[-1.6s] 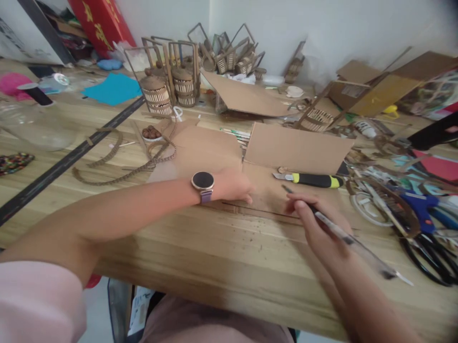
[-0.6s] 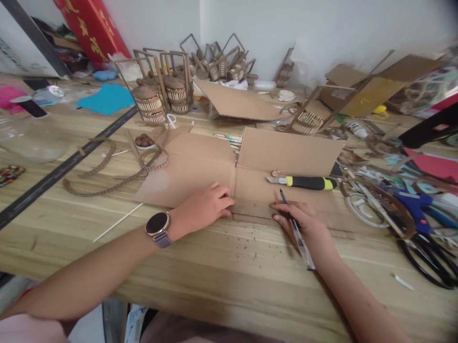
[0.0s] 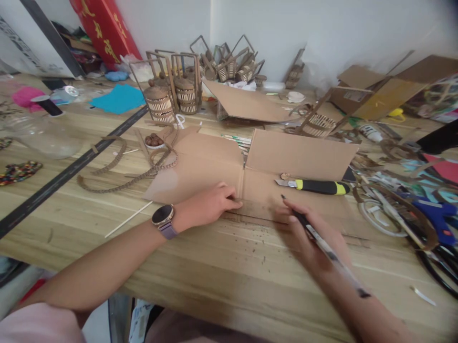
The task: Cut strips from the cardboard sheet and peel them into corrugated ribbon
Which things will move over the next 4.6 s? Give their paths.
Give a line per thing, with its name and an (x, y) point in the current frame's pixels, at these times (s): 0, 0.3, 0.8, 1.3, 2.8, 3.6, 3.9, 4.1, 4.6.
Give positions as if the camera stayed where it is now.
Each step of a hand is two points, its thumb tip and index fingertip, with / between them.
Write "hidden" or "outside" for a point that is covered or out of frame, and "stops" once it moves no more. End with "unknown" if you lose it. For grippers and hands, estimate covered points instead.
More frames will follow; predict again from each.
black and clear pen: (322, 244) (279, 225) (268, 222) (322, 234) (330, 232) (270, 220) (273, 218) (304, 228) (354, 239)
left hand: (232, 204)/(241, 209) (235, 204)/(241, 211) (232, 204)/(237, 213) (230, 204)/(239, 210) (232, 204)/(238, 211) (233, 206)/(233, 213) (232, 206)/(234, 213) (233, 205)/(253, 213) (233, 206)/(253, 213)
right hand: (288, 216)/(282, 201) (248, 217)/(240, 217) (237, 215)/(231, 215) (281, 222)/(277, 225) (296, 214)/(289, 201) (240, 215)/(236, 214) (243, 215)/(241, 216) (268, 219)/(266, 224) (303, 225)/(301, 232)

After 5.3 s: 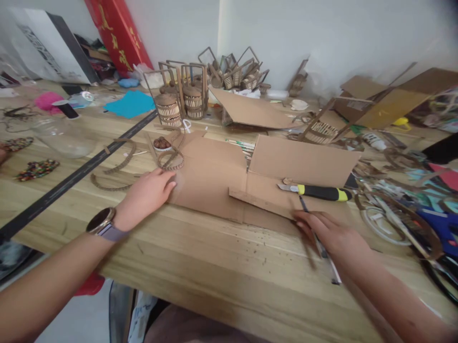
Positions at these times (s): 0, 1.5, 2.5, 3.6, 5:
black and clear pen: (319, 238) (282, 232) (280, 233) (279, 232) (274, 230)
clear plastic ruler: (286, 207) (240, 217) (231, 217) stops
flattened cardboard sheet: (255, 183) (265, 189) stops
left hand: (173, 182)/(174, 177) (182, 212)/(189, 210) (170, 212)/(178, 209) (180, 206)/(208, 208) (180, 216)/(213, 210)
right hand: (301, 225)/(292, 218) (270, 223)/(263, 220) (270, 226)/(263, 223) (267, 229)/(260, 222) (257, 224)/(254, 218)

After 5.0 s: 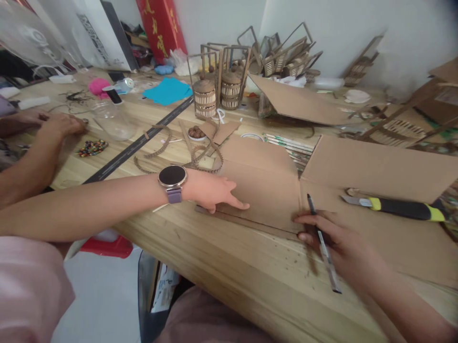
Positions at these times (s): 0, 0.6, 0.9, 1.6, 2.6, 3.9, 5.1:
black and clear pen: (323, 243) (322, 242) (322, 242) (320, 241) (267, 225) (232, 217) (325, 244)
right hand: (300, 233)/(295, 225) (300, 232)/(294, 224) (299, 232)/(293, 224) (299, 231)/(293, 225) (225, 217)/(222, 216) (203, 210)/(201, 212) (273, 230)/(273, 232)

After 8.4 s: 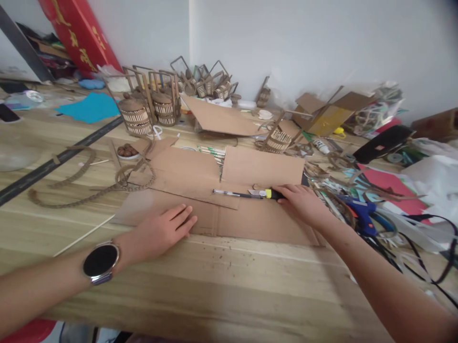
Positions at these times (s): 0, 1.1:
black and yellow utility knife: (276, 193) (275, 243)
left hand: (185, 230)/(194, 218) (164, 222)/(180, 212)
right hand: (278, 197)/(272, 189) (261, 230)/(262, 235)

